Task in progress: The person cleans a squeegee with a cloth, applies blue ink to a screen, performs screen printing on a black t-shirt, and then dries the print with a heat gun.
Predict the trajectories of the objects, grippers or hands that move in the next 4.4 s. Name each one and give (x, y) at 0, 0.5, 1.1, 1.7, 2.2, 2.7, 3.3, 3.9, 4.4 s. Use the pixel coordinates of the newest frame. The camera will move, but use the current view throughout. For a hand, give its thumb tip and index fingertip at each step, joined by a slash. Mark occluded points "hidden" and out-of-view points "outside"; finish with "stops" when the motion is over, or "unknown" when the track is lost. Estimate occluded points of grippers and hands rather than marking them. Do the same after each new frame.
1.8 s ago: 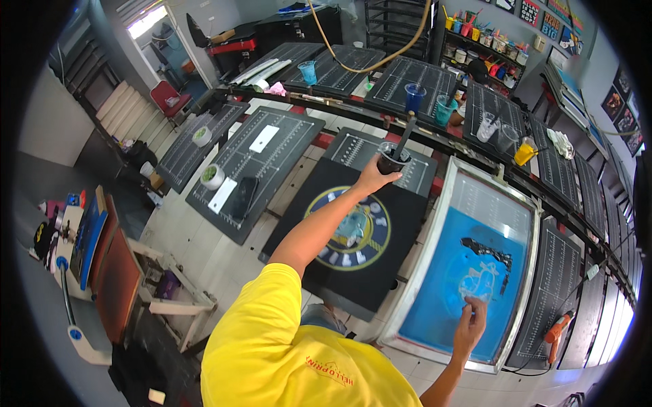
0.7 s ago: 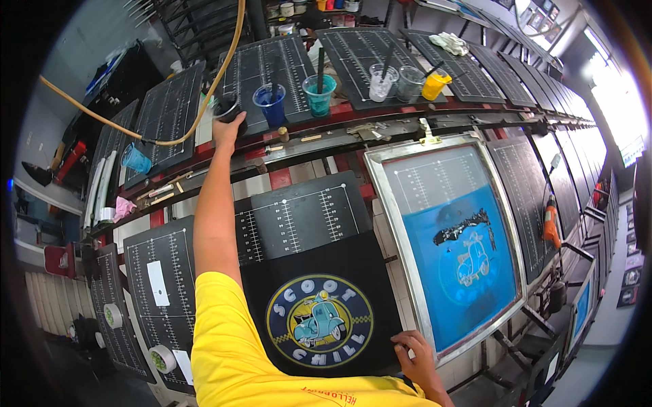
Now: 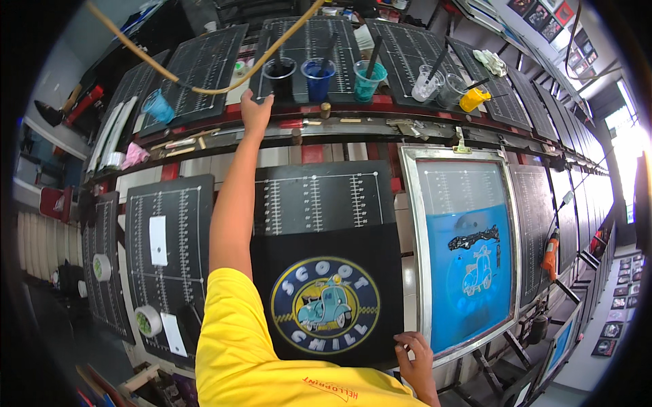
black squeegee with green blade: hidden (260, 292) (260, 292) (260, 292) (275, 278) (283, 274) (248, 313) (230, 399) (257, 370)
left hand: (271, 96)/(248, 91) (252, 342)/(249, 336) (284, 376)/(281, 374) (278, 297)/(271, 290) (283, 275)/(281, 270) (285, 266)/(282, 260) (263, 310)/(261, 305) (245, 398)/(242, 393) (246, 374)/(256, 352)
right hand: (397, 347)/(398, 338) (373, 357)/(372, 355) (313, 390)/(305, 391) (314, 378)/(309, 363) (319, 382)/(326, 366) (347, 371)/(347, 355) (314, 374)/(311, 361) (287, 378)/(279, 372) (356, 356)/(342, 356)

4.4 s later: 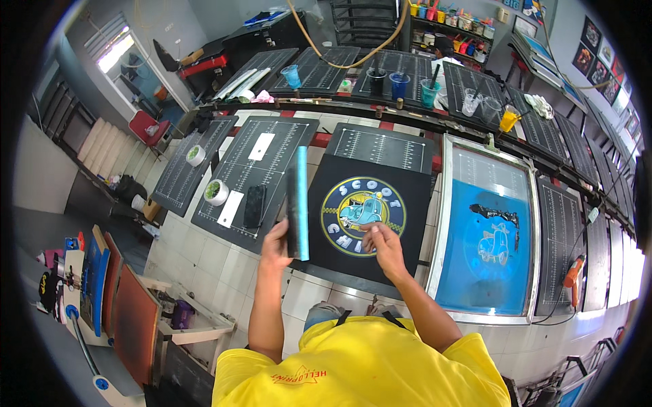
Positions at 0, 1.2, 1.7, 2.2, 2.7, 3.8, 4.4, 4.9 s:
black squeegee with green blade: (297, 203) (251, 168) (296, 120) (306, 115) (291, 91) (268, 105) (262, 105) (262, 128)
cup of light blue ink with spatula: (291, 76) (291, 76) (291, 76) (288, 74) (249, 83) (247, 150) (244, 147) (226, 137)
left hand: (282, 218)/(299, 214) (265, 164)/(272, 172) (294, 88)/(287, 84) (300, 78)/(292, 73) (267, 93)/(257, 82) (269, 174)/(263, 144) (264, 170)/(261, 140) (249, 156)/(247, 130)
right hand: (373, 227)/(361, 231) (282, 178)/(280, 187) (308, 157)/(318, 153) (312, 156)/(330, 150) (305, 131)/(323, 123) (294, 144)/(306, 130) (290, 143)/(299, 129) (294, 160)/(302, 143)

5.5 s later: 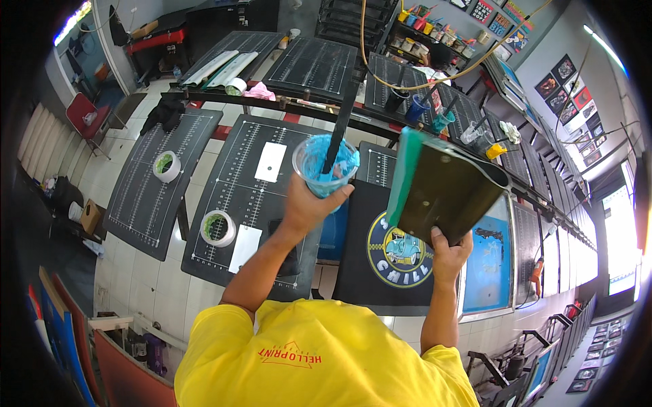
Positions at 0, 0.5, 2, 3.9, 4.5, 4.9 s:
black squeegee with green blade: (444, 189) (461, 184) (420, 205) (424, 160) (415, 179) (410, 191)
cup of light blue ink with spatula: (326, 165) (364, 180) (353, 160) (364, 185) (352, 149) (330, 127)
left hand: (349, 190)/(330, 153) (381, 202)/(352, 165) (372, 188)/(334, 141) (366, 213)/(363, 161) (356, 174)/(342, 128) (343, 149)/(319, 108)
right hand: (434, 229)/(445, 215) (427, 211)/(446, 200) (422, 222)/(441, 217) (432, 186)/(426, 172) (425, 201)/(423, 187) (425, 213)/(427, 203)

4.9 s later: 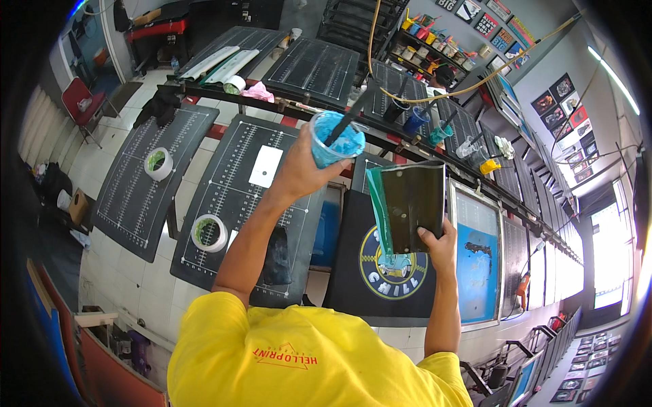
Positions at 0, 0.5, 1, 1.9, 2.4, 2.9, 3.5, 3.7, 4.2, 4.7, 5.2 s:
black squeegee with green blade: (407, 208) (387, 215) (420, 198) (415, 202) (364, 151) (240, 165) (180, 190) (170, 194) (182, 246) (202, 337) (178, 341)
cup of light blue ink with spatula: (335, 139) (300, 147) (287, 96) (296, 75) stops
pink cloth: (258, 92) (258, 92) (258, 92) (258, 92) (258, 92) (258, 92) (257, 94) (264, 83) (191, 114) (165, 258) (143, 276)
left hand: (346, 163)/(325, 118) (317, 166)/(299, 137) (298, 104)/(286, 91) (305, 81)/(290, 70) (259, 59)/(255, 51) (242, 155)/(243, 100) (172, 193)/(142, 162) (161, 199)/(129, 170) (164, 236)/(149, 174) (181, 313)/(177, 264) (150, 337)/(148, 275)
right hand: (422, 230)/(424, 220) (419, 228)/(421, 224) (408, 223)/(422, 216) (407, 216)/(416, 212) (373, 166)/(374, 160) (257, 158)/(263, 145) (263, 99)/(272, 94) (271, 82)/(275, 82) (203, 110)/(208, 96) (177, 272)/(154, 250) (137, 273)/(132, 267)

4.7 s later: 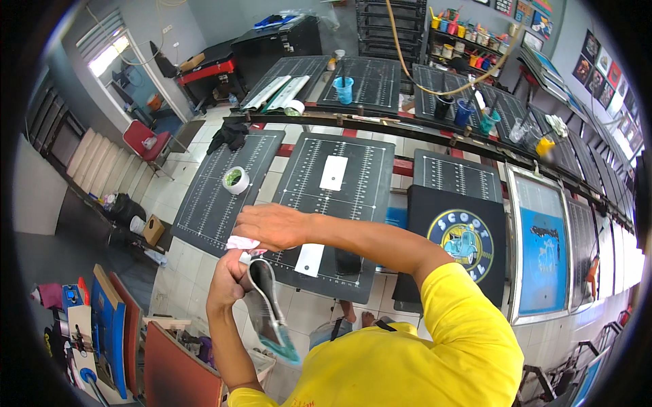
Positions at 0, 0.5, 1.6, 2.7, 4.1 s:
black squeegee with green blade: (269, 310) (246, 315) (135, 240) (141, 175) (120, 160)
pink cloth: (242, 243) (221, 264) (134, 210) (146, 157) (124, 150)
left hand: (253, 284)/(253, 249) (220, 307)/(226, 262) (122, 243)/(115, 244) (133, 172)/(139, 170) (118, 158)/(118, 163)
right hand: (253, 254)/(234, 235) (216, 261)/(212, 256) (134, 200)/(138, 198) (144, 165)/(148, 159) (122, 145)/(124, 148)

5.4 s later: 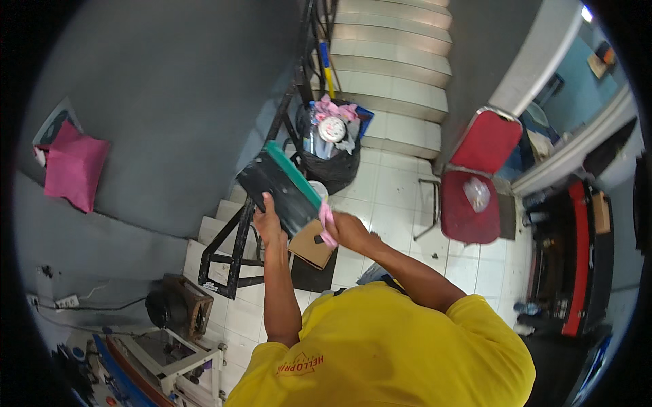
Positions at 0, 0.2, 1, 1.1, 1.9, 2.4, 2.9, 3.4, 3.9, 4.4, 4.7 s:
black squeegee with green blade: (282, 189) (261, 152) (288, 148) (282, 150) (296, 188) (289, 203) (296, 160) (290, 107) (291, 92) stops
pink cloth: (327, 222) (344, 205) (334, 110) (332, 119) (352, 97) (322, 138) stops
stained pink rag: (325, 107) (325, 107) (325, 107) (325, 107) (325, 107) (325, 107) (327, 107) (322, 71) (324, 81) (294, 64) (280, 57)
left hand: (262, 191)/(268, 190) (244, 158)/(255, 160) (275, 151)/(278, 156) (273, 153)/(276, 159) (282, 189)/(287, 196) (279, 205)/(272, 214) (287, 157)/(281, 171) (283, 105)/(279, 117) (286, 88)/(283, 103) (287, 90)/(279, 105) (287, 91)/(276, 105)
right hand: (325, 222)/(330, 223) (342, 207)/(344, 210) (328, 121)/(328, 121) (329, 139)/(329, 133) (352, 98)/(351, 106) (329, 141)/(332, 147) (332, 112)/(334, 116) (330, 81)/(324, 82) (308, 80)/(310, 79) (287, 69)/(286, 68) (272, 48)/(274, 52)

